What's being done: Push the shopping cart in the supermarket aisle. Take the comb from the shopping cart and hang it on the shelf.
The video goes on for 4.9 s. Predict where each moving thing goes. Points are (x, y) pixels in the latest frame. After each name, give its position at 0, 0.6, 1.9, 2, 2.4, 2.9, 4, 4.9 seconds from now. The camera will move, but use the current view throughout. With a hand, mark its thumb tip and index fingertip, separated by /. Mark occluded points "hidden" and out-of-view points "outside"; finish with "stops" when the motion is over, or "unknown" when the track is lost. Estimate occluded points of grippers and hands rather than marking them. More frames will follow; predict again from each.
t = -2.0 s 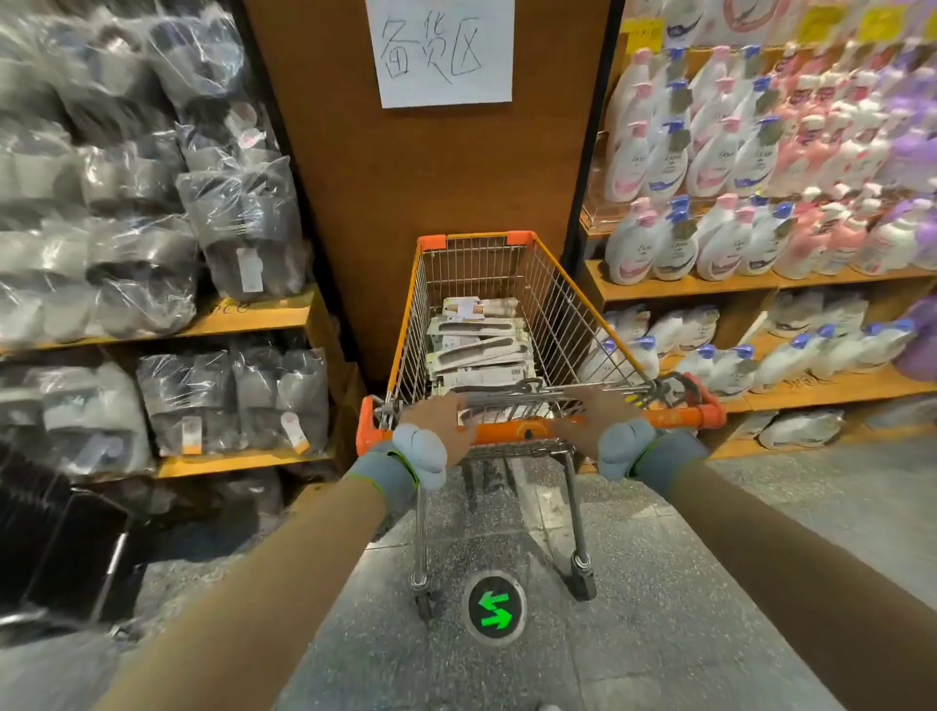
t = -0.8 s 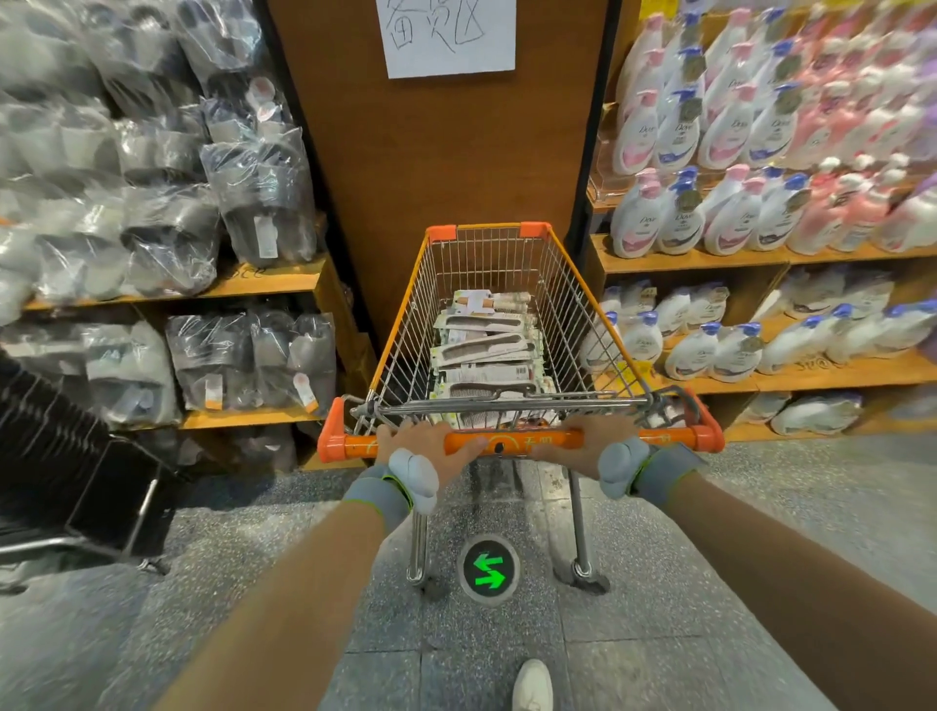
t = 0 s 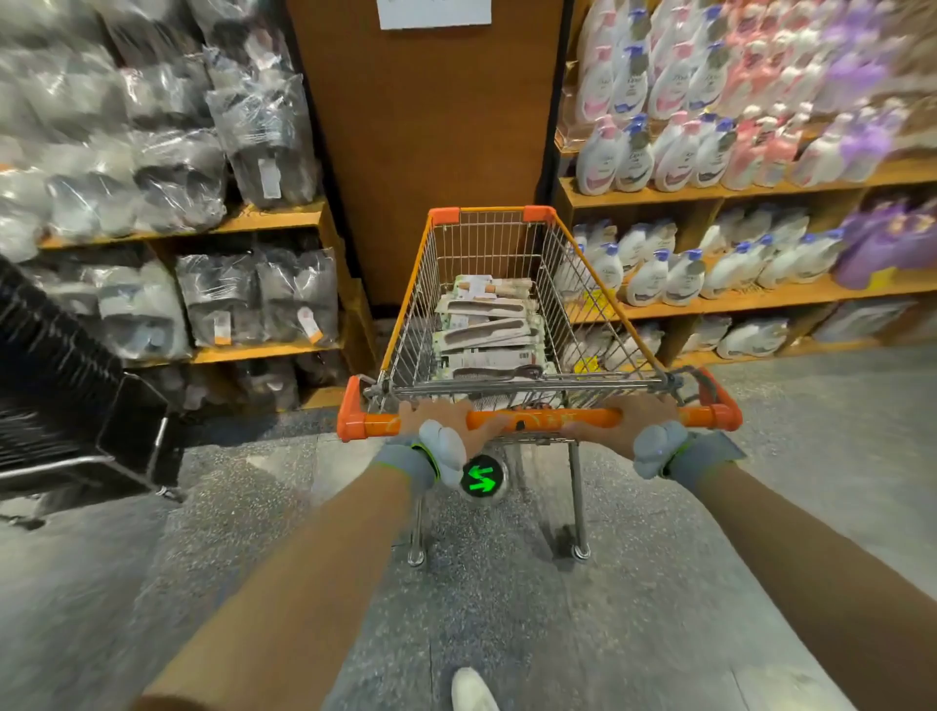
orange-trimmed wire shopping cart: (501, 331) (530, 437) (740, 617) (783, 642) outside outside outside outside
left hand: (507, 409)/(464, 433) (544, 658)/(483, 663) outside outside outside outside outside outside
right hand: (563, 421)/(592, 419) (624, 700)/(687, 677) outside outside outside outside outside unknown

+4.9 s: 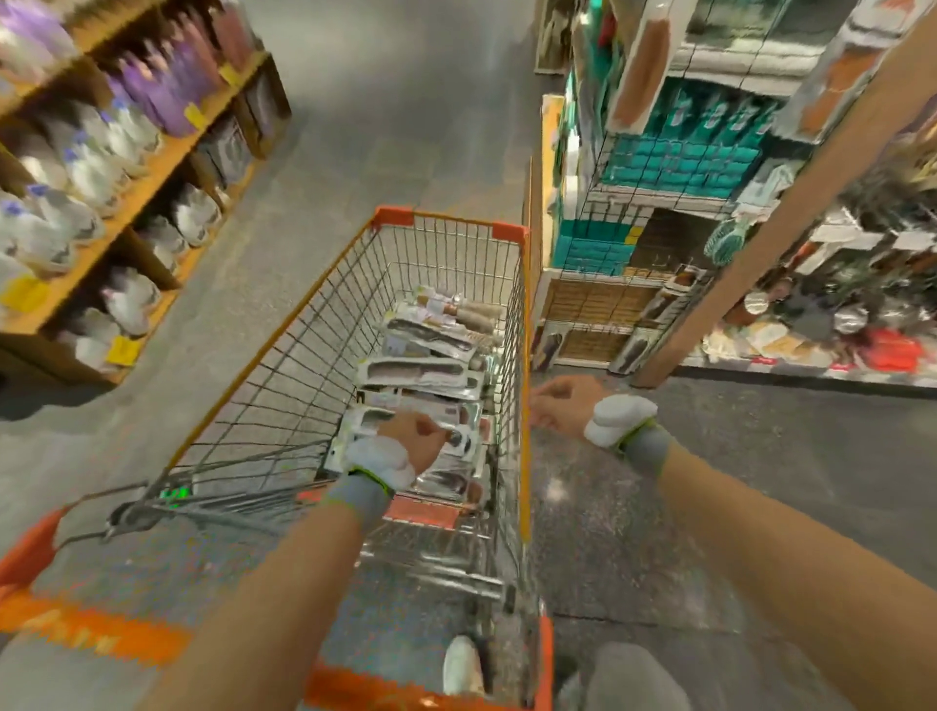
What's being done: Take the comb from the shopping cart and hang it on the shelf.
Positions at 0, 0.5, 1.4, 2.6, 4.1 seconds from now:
stack of packaged brown combs: (420, 375) (420, 375) (420, 375) (420, 371) (419, 419)
left hand: (440, 432)/(438, 445) (471, 408)/(477, 416) (413, 395)/(420, 392) (409, 425)/(400, 438) (391, 411)/(392, 422)
right hand: (528, 403)/(527, 407) (521, 335)/(515, 331) (437, 323)/(433, 319) (417, 372)/(408, 357) (419, 365)/(416, 356)

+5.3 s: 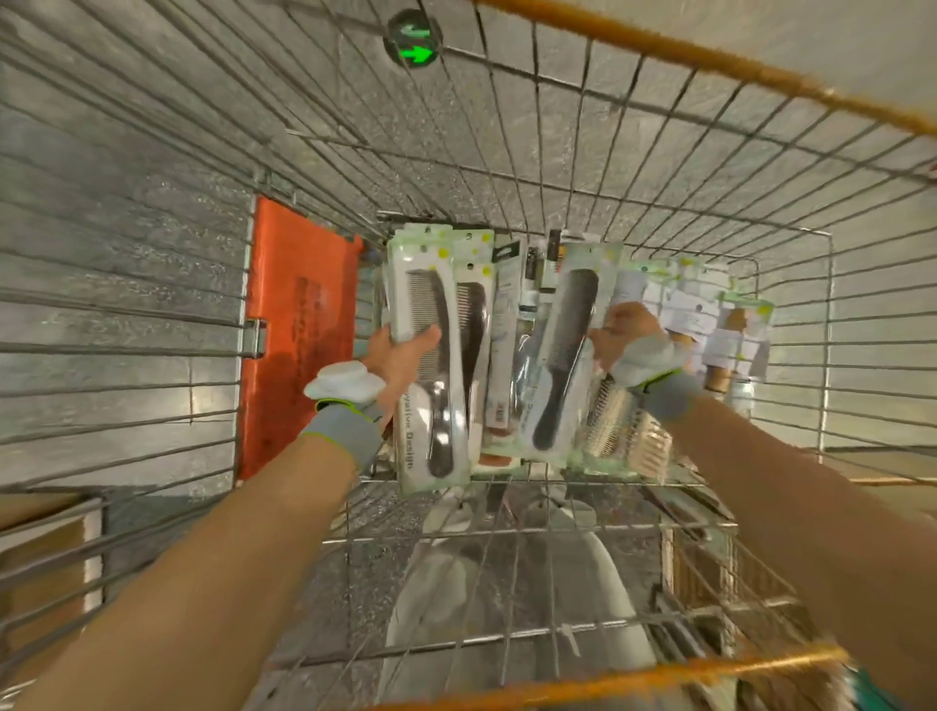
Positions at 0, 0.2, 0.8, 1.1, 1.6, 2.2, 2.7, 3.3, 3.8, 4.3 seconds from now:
packaged dark wide-tooth comb: hidden hidden hidden hidden hidden (459, 351) (430, 355) (457, 345) (518, 336) (574, 350)
packaged dark wide-tooth comb: (473, 352) (473, 352) (460, 360) (449, 362) (465, 343) (380, 396) (375, 392) (385, 392) (453, 355) hidden
packaged brown fine-tooth comb: (564, 356) (522, 353) (385, 388) (374, 387) (387, 381) hidden hidden hidden hidden hidden
stack of packaged brown combs: (425, 369) (413, 366) (369, 383) (360, 379) (361, 383) (360, 392) (355, 385) (367, 382) (432, 353) (570, 375)
left hand: (437, 328)/(425, 320) (425, 322)/(407, 316) (400, 336)/(375, 327) (390, 330)/(359, 328) (390, 322)/(367, 327) (397, 328)/(379, 328) (387, 340)/(350, 318) (395, 340)/(361, 329) (469, 286)/(439, 292) (615, 325)/(569, 316)
right hand: (579, 330)/(596, 319) (553, 323)/(557, 307) (477, 356)/(497, 347) (460, 347)/(489, 345) (455, 313)/(470, 322) (419, 344)/(420, 343) (448, 367)/(464, 356) (461, 342)/(478, 346) (538, 330)/(535, 325) (598, 313)/(581, 312)

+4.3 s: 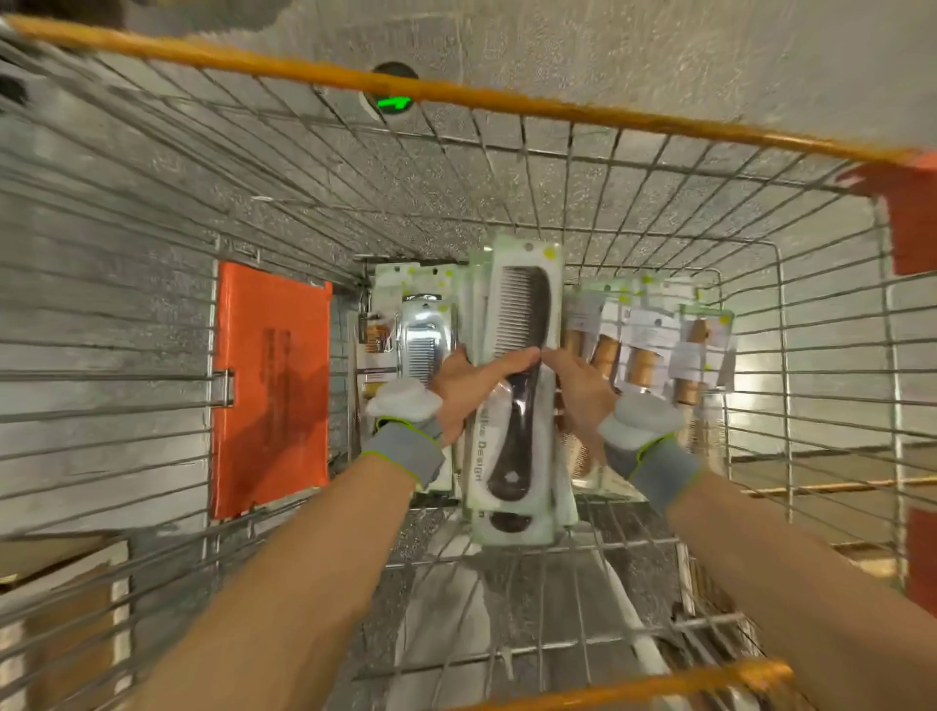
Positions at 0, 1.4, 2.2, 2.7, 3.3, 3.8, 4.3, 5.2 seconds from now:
packaged dark wide-tooth comb: (515, 378) outside (648, 698) (636, 637) (637, 659) (646, 644) (641, 647) (636, 610)
packaged dark wide-tooth comb: hidden hidden hidden hidden (610, 598) (623, 603) (618, 579) (610, 580)
stack of packaged brown combs: (505, 403) outside (624, 668) (615, 612) (615, 600) (625, 603) (620, 579) (613, 581)
left hand: (546, 352)/(518, 344) outside (664, 694)/(663, 680) (659, 662)/(654, 606) (656, 626)/(645, 605) (668, 626)/(664, 606) (663, 601)/(658, 576) (656, 599)/(650, 583)
right hand: (532, 341)/(527, 340) outside (671, 709)/(662, 685) (655, 643)/(653, 641) (648, 667)/(658, 666) (661, 654)/(666, 651) (651, 661)/(661, 654) (651, 618)/(656, 613)

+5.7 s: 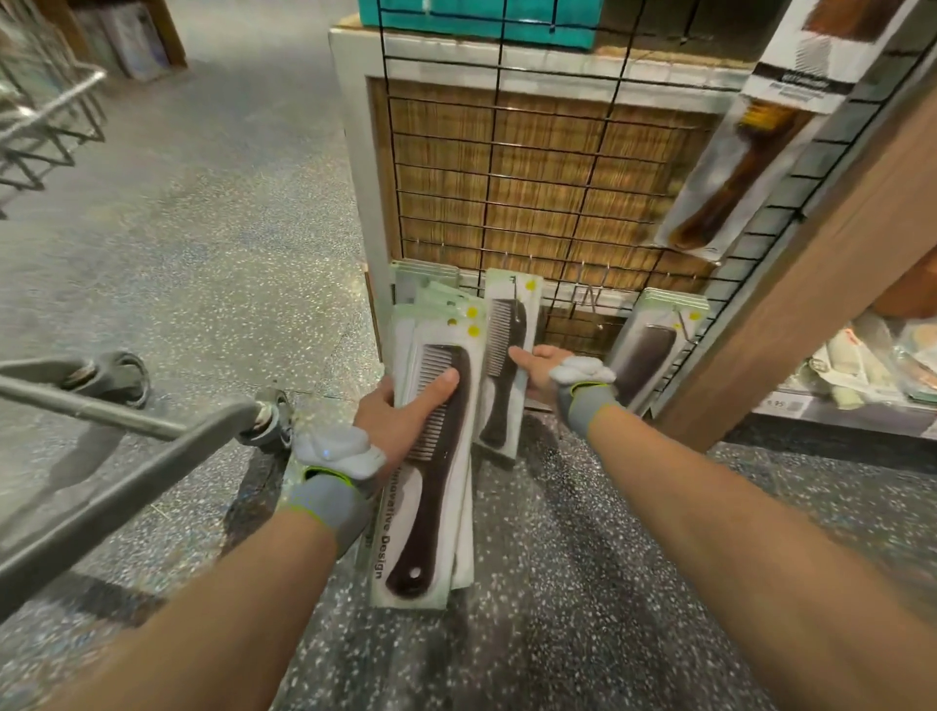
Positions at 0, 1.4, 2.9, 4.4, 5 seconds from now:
packaged dark wide-tooth comb: (507, 367) (541, 356) stops
packaged dark wide-tooth comb: (429, 457) (476, 459) (510, 396) hidden hidden
packaged brown fine-tooth comb: hidden (390, 504) (434, 456) (578, 480) (593, 466)
stack of packaged brown combs: (429, 449) (376, 452) (421, 435) (452, 429) (464, 428)
left hand: (450, 371)/(429, 379) (413, 350)/(388, 389) (442, 355)/(429, 381) (475, 348)/(463, 376) (488, 353)/(479, 379)
right hand: (507, 351)/(519, 363) (502, 411)/(507, 406) (516, 367)/(528, 373) (558, 409)/(573, 415) (596, 428)/(595, 431)

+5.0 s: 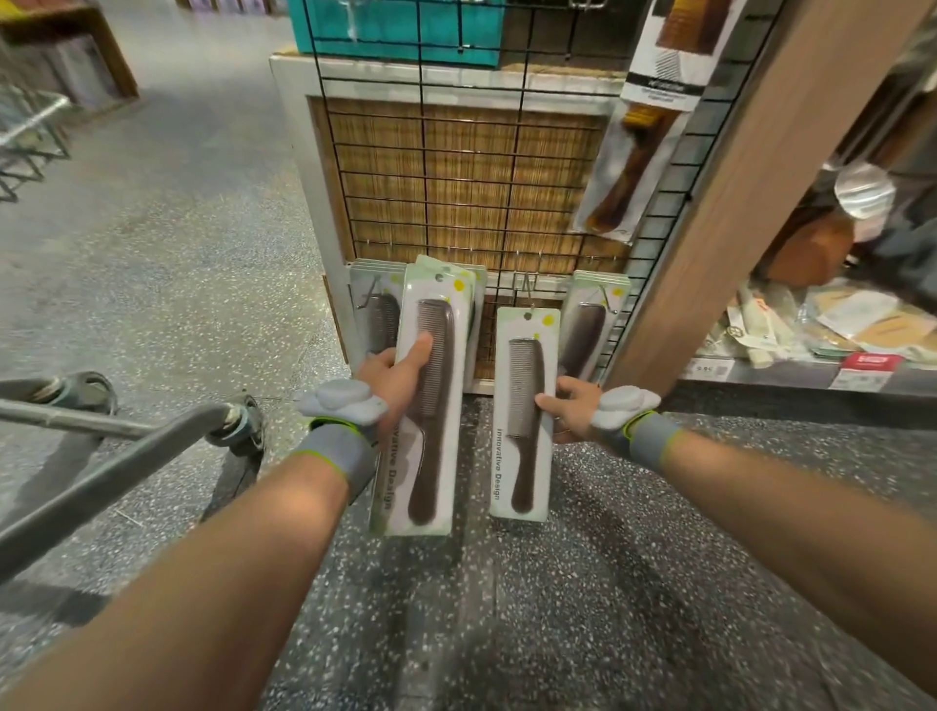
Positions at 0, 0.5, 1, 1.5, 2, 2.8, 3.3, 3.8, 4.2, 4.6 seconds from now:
packaged brown fine-tooth comb: (523, 415) (519, 389) (522, 403) (513, 372) (509, 336) (516, 292) stops
packaged brown fine-tooth comb: (426, 403) (417, 398) (430, 396) (422, 397) (424, 407) (451, 403) (503, 407) (525, 396) (524, 391) (523, 385)
stack of packaged brown combs: (416, 400) (408, 396) (422, 393) (415, 394) (417, 404) (405, 390) (411, 396) (426, 396) (434, 392) (441, 393)
left hand: (431, 331)/(427, 356) (414, 325)/(413, 350) (429, 322)/(425, 347) (430, 319)/(423, 350) (428, 336)/(429, 357) (424, 327)/(422, 349) (412, 334)/(403, 347) (428, 335)/(421, 342) (445, 325)/(419, 342) (438, 338)/(410, 345)
right hand: (538, 396)/(539, 400) (542, 385)/(542, 383) (537, 398)/(536, 385) (528, 361)/(542, 372) (521, 325)/(538, 346) (444, 357)/(456, 353) (511, 369)/(518, 387) (538, 372)/(543, 378) (543, 365)/(543, 375) (543, 353)/(544, 361)

